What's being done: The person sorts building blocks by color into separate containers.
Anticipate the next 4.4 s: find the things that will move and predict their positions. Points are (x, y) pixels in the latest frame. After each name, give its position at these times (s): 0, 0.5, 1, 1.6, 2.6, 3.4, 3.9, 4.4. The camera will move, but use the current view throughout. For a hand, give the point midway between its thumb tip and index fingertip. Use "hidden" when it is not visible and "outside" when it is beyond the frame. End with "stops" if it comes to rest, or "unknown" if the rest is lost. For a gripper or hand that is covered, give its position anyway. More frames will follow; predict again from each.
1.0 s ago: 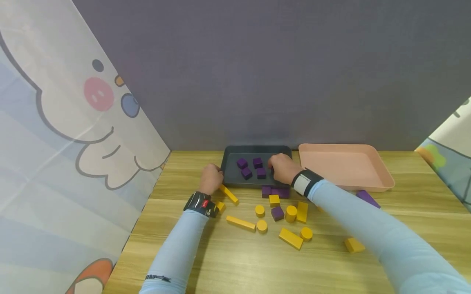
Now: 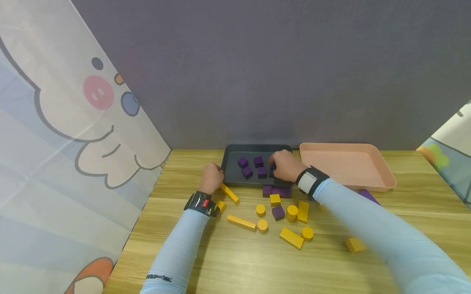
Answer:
purple rectangular block: (369, 198) (369, 198) (369, 198) (369, 198) (365, 200) (371, 211) (362, 188) (321, 160)
right hand: (273, 169) (290, 165) (342, 163) (370, 195) (369, 207) (372, 215) (361, 192) (321, 163)

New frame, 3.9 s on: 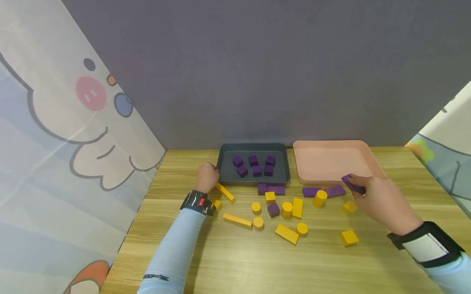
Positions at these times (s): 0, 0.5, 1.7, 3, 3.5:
purple rectangular block: (353, 184) (314, 157) (275, 151) (275, 158) (277, 158)
right hand: (353, 188) (314, 161) (280, 158) (281, 156) (278, 149)

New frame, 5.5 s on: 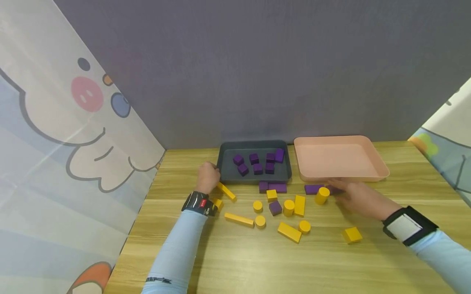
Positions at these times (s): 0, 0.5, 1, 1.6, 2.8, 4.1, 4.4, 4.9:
purple rectangular block: (335, 189) (337, 193) (337, 192) (339, 191) (283, 169) (275, 174) (275, 174) (278, 176)
right hand: (333, 193) (336, 199) (335, 199) (336, 198) (283, 173) (275, 178) (276, 178) (279, 175)

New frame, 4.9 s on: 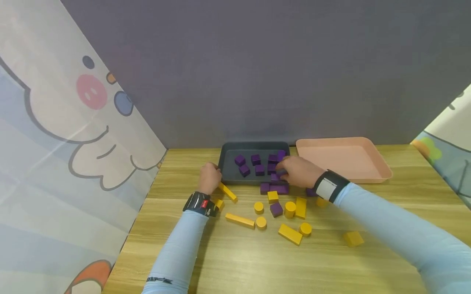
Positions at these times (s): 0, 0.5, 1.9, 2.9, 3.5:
purple rectangular block: (311, 193) (311, 193) (316, 191) (313, 183) (284, 149)
right hand: (280, 176) (321, 174) (316, 196) (311, 188) (283, 152)

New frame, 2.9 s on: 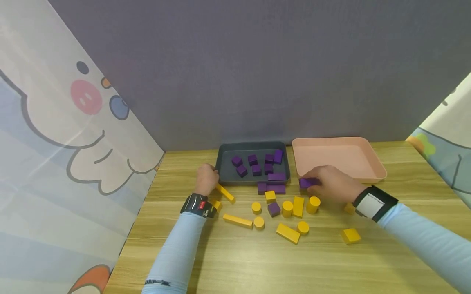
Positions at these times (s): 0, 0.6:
purple rectangular block: (309, 182) (280, 149)
right hand: (307, 187) (279, 152)

